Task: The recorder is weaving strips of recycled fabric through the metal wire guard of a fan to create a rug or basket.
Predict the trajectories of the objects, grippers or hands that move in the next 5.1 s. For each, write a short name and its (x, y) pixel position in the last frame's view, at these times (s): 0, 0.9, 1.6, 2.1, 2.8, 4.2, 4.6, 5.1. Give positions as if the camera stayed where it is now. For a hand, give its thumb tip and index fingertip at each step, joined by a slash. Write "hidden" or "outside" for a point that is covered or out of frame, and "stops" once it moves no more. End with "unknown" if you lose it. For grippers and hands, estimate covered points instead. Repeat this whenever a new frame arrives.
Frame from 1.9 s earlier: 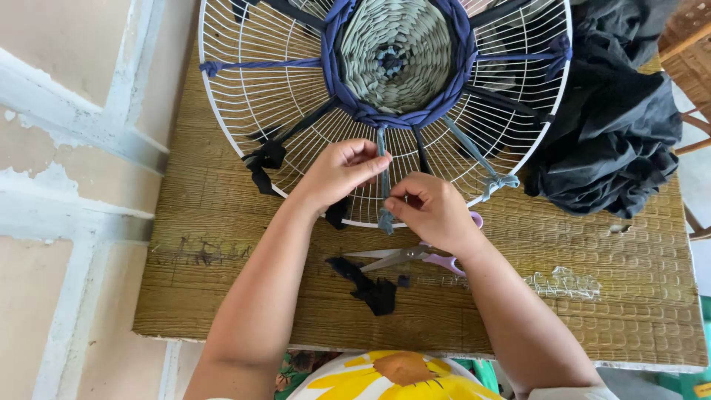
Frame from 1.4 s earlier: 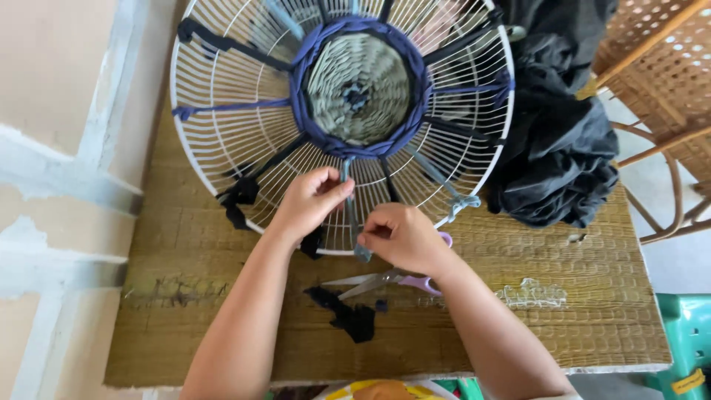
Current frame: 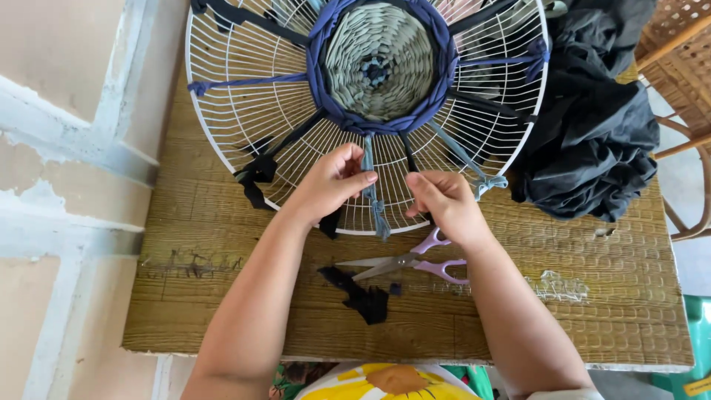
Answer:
gray-blue fabric strip: (372, 191) (376, 194) (363, 172) (372, 150) (364, 179) (365, 173) (373, 179) (370, 176)
left hand: (377, 176)/(368, 169) (381, 184)/(371, 176) (329, 133)/(338, 132) (352, 170)/(357, 176) (362, 159)/(353, 145) (364, 147)/(356, 142) (370, 151)/(366, 155) (363, 144)/(362, 144)
right hand: (413, 179)/(406, 192) (383, 213)/(381, 207) (401, 224)/(396, 225) (430, 154)/(423, 162) (398, 163)/(389, 156) (379, 147)/(377, 147) (383, 136)/(383, 126) (379, 145)/(378, 137)

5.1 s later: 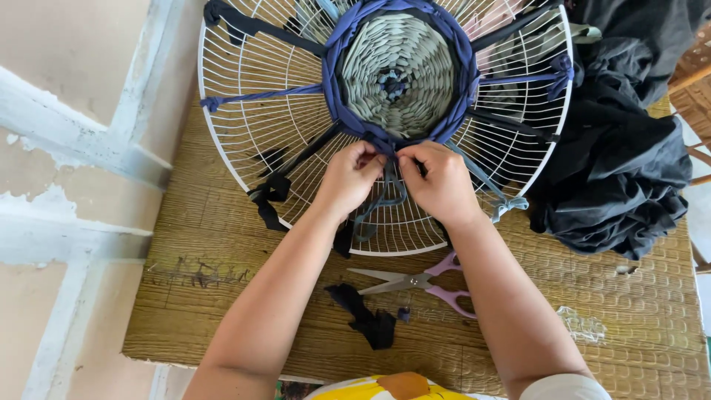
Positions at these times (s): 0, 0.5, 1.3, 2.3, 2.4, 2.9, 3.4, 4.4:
gray-blue fabric strip: (390, 191) (393, 189) (393, 184) (386, 201) (386, 206) (391, 183) (397, 172) (399, 176)
left hand: (384, 159)/(383, 159) (392, 166)/(395, 158) (391, 162)/(393, 154) (396, 176)/(386, 170) (388, 179)/(380, 166) (395, 171)/(389, 168) (403, 179)/(392, 176) (391, 157)/(389, 144)
right hand: (402, 162)/(401, 154) (403, 164)/(404, 157) (412, 155)/(409, 150) (375, 215)/(370, 207) (377, 212)/(380, 209) (409, 154)/(413, 152) (417, 143)/(422, 138) (415, 141)/(411, 138)

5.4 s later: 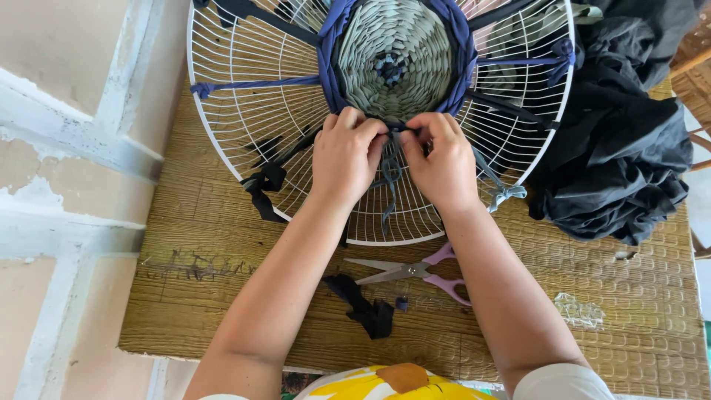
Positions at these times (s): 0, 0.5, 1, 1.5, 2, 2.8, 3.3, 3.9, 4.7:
gray-blue fabric strip: (392, 169) (403, 170) (403, 175) (402, 172) (387, 171) (392, 162) (387, 164) (396, 148) (374, 162)
left hand: (382, 138)/(381, 132) (381, 132)/(381, 125) (381, 149)/(394, 130) (370, 146)/(383, 130) (388, 143)/(371, 148) (384, 145)/(380, 144) (379, 133)/(374, 132) (389, 165)/(386, 169) (394, 130)/(375, 152)
right hand: (410, 132)/(416, 128) (415, 129)/(419, 126) (412, 132)/(415, 127) (420, 128)/(426, 131) (397, 171)/(398, 164) (398, 138)/(393, 122) (404, 136)/(408, 129) (400, 145)/(403, 143) (396, 144)/(398, 139)

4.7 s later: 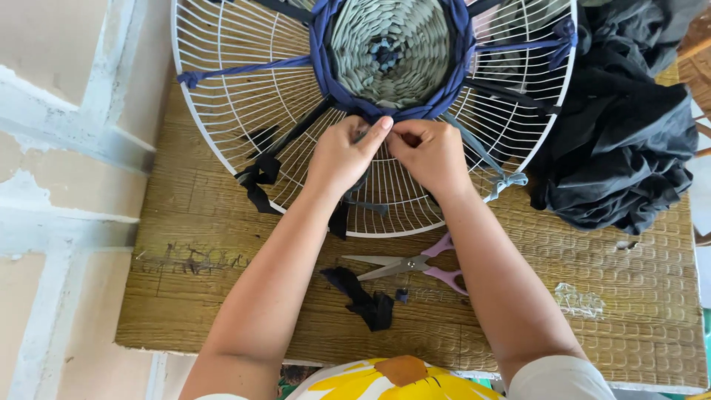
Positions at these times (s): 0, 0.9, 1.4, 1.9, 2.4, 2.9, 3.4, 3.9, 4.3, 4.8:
gray-blue fabric strip: (369, 156) (380, 156) (388, 139) (369, 113) (374, 115) (378, 110) (377, 124) (387, 135) (393, 134) (385, 135)
left hand: (388, 123)/(370, 145) (375, 126)/(370, 139) (380, 133)/(389, 128) (384, 133)/(373, 137) (380, 135)/(373, 123) (379, 134)/(381, 125) (378, 140)/(376, 131) (376, 131)/(368, 126) (379, 135)/(374, 130) (380, 143)/(374, 138)
right hand: (390, 137)/(393, 131) (414, 127)/(409, 134) (393, 154)/(393, 150) (410, 126)/(407, 105) (393, 134)/(395, 129) (395, 129)/(396, 124) (393, 134)/(396, 121) (442, 118)/(438, 148) (425, 122)/(420, 121) (406, 130)/(414, 120)

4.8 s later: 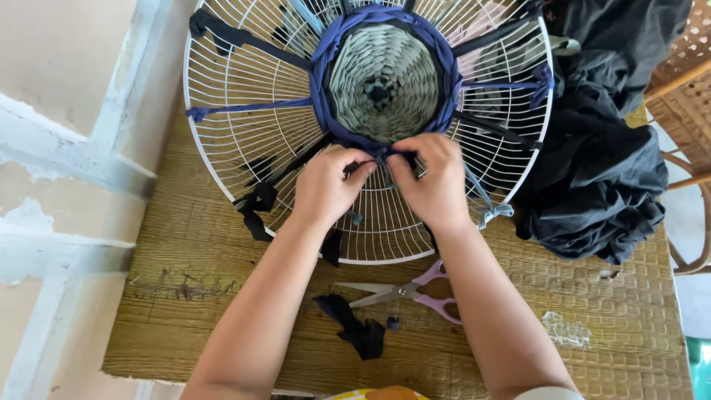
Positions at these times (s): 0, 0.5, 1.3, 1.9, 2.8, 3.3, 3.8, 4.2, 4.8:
gray-blue fabric strip: (380, 160) (374, 160) (365, 166) (367, 164) (382, 162) (387, 156) (373, 159) (374, 160) (370, 164)
left hand: (375, 167)/(369, 162) (359, 159)/(353, 158) (337, 150)/(330, 140) (357, 155)/(352, 153) (364, 166)/(363, 165) (366, 161)/(361, 162) (369, 154)/(373, 159) (368, 153)/(388, 158) (375, 170)/(376, 167)
right hand: (400, 155)/(408, 146) (400, 168)/(408, 164) (394, 172)/(384, 159) (394, 168)/(380, 161) (402, 154)/(408, 156) (415, 152)/(419, 153) (384, 179)/(388, 174) (386, 182)/(376, 171) (389, 178)/(385, 166)

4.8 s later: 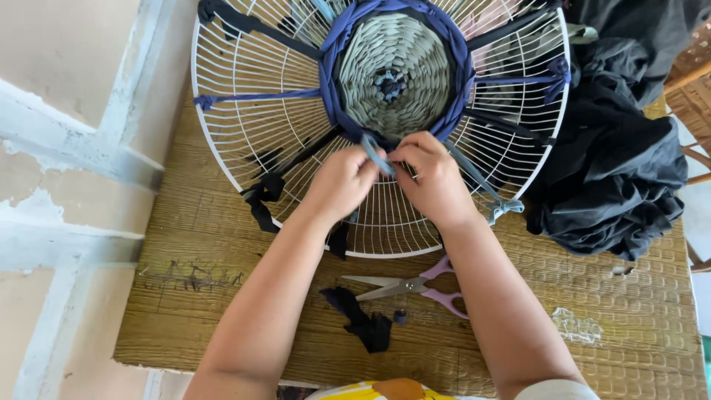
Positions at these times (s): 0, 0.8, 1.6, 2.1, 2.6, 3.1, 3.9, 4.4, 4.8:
gray-blue fabric strip: (378, 156) (390, 154) (393, 150) (375, 147) (381, 154) (383, 154) (385, 156) (378, 174) (374, 172)
left hand: (382, 162)/(384, 159) (378, 166)/(380, 157) (384, 157)/(377, 146) (350, 135)/(349, 136) (365, 158)/(367, 150) (371, 158)/(373, 157) (376, 147)/(368, 147) (388, 167)/(370, 157) (382, 158)/(377, 152)
right hand: (397, 169)/(393, 157) (400, 158)/(398, 148) (435, 141)/(422, 159) (404, 143)/(415, 161) (401, 153)/(403, 148) (392, 161)/(401, 160) (391, 176)/(398, 175) (411, 241)/(433, 244) (461, 298)/(459, 263)

